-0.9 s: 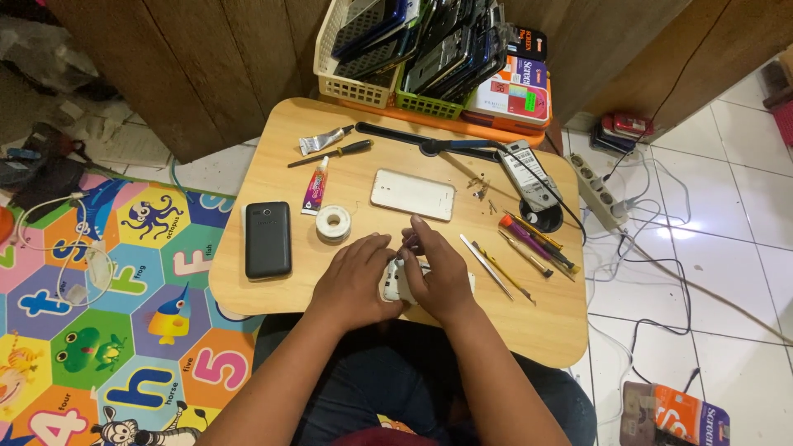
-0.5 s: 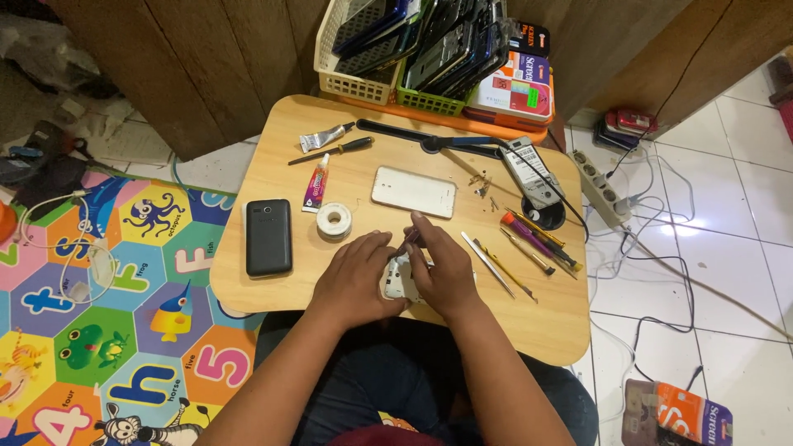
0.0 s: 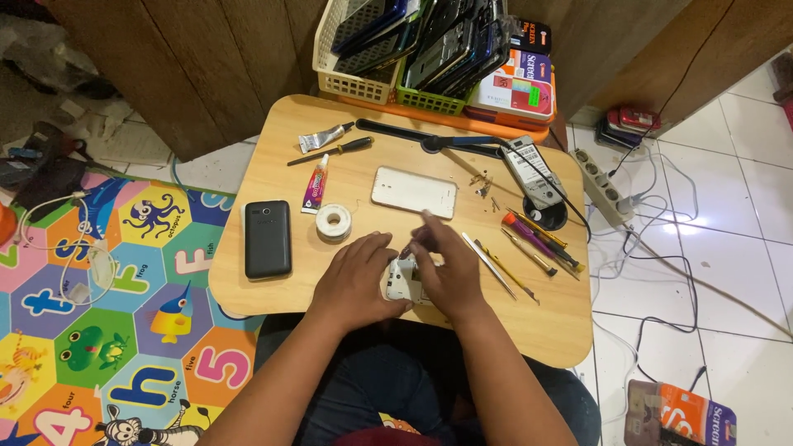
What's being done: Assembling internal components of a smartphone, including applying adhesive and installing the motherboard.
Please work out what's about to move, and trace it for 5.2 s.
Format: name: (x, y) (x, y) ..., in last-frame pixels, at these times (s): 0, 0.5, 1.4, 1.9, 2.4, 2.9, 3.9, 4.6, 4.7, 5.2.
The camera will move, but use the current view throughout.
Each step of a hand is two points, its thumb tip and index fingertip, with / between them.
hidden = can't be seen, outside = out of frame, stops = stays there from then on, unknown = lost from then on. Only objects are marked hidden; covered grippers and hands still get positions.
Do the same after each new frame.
purple precision screwdriver: (414, 240) (461, 249) (426, 253) (418, 253) (406, 251) (393, 250) (424, 244) (508, 274) (506, 274) (525, 277)
left hand: (407, 309)/(394, 257) (402, 304)/(391, 268) (404, 294)/(392, 276) (402, 291)/(390, 275) (401, 291)/(388, 279) (402, 291)/(385, 283) (399, 299)/(386, 268) (396, 305)/(402, 261) stops
right hand: (415, 247)/(424, 211) (465, 251)/(490, 220) (429, 263)/(445, 231) (423, 263)/(438, 232) (402, 262)/(391, 245) (405, 252)/(392, 233) (423, 253)/(441, 217) (515, 270)/(544, 246) (513, 271)/(541, 247) (534, 277)/(568, 257)

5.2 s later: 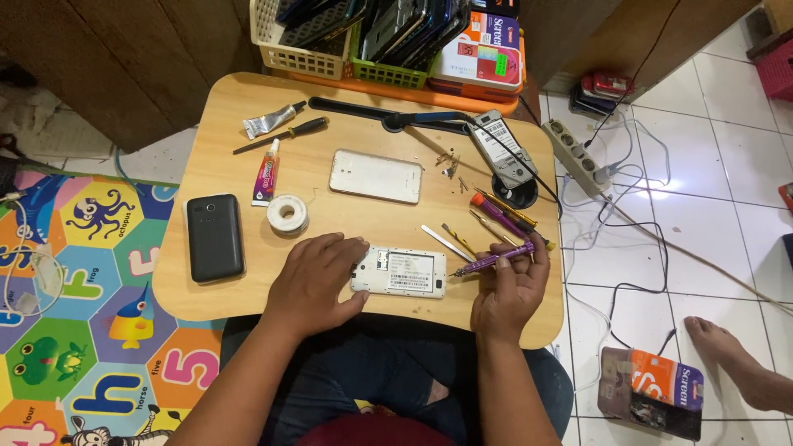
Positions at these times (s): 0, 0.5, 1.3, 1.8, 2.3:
purple precision screwdriver: (493, 259) (486, 260) (468, 267) stops
right hand: (502, 259)/(536, 237) (493, 262)/(529, 239) (468, 270)/(494, 247) (460, 270)/(491, 249) (469, 272)/(503, 255)

